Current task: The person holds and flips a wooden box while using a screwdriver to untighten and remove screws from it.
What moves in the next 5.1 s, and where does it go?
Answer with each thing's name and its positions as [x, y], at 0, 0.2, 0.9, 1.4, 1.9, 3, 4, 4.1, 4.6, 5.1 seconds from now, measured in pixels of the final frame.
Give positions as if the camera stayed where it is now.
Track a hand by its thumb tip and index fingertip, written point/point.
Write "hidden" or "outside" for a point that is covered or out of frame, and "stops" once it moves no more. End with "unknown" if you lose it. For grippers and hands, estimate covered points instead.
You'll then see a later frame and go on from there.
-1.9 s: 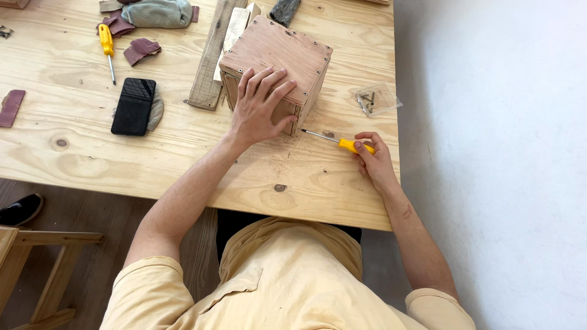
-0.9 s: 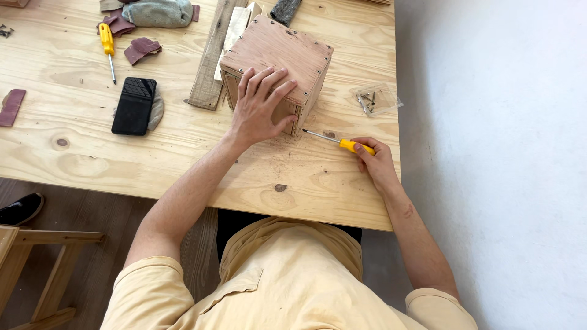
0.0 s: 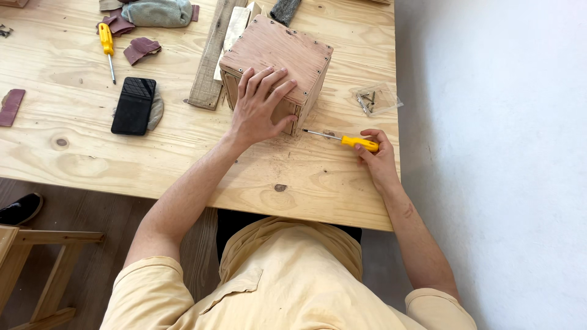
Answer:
yellow-handled screwdriver: [347, 140] [346, 141] [347, 140] [347, 142] [347, 145] [361, 146] [356, 145] [356, 145] [347, 138] [347, 135]
right hand: [357, 142]/[362, 132] [359, 141]/[358, 137] [354, 144]/[360, 136] [360, 140]/[363, 136] [362, 138]/[356, 142] [303, 125]/[301, 132] [361, 160]/[366, 144] [363, 158]/[364, 145] [354, 141]/[350, 136] [354, 137]/[351, 130]

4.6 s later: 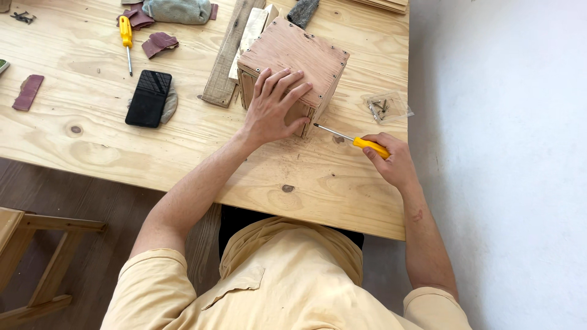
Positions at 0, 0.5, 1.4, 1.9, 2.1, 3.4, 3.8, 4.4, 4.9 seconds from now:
right hand: [366, 146]/[361, 140] [366, 142]/[363, 135] [362, 142]/[360, 134] [360, 145]/[362, 136] [358, 151]/[357, 154] [367, 145]/[365, 141] [366, 142]/[362, 152] [373, 137]/[364, 153] [374, 141]/[362, 155]

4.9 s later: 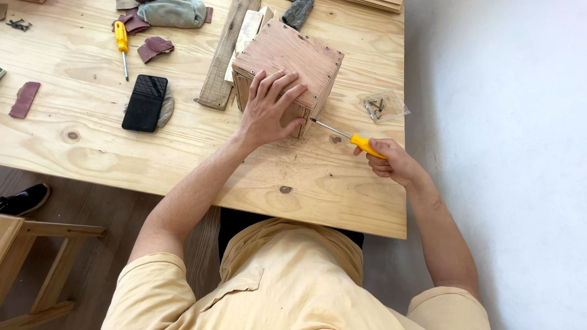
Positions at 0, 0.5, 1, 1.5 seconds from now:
right hand: [369, 139]/[358, 154] [361, 149]/[363, 137] [369, 142]/[365, 127] [363, 146]/[364, 141]

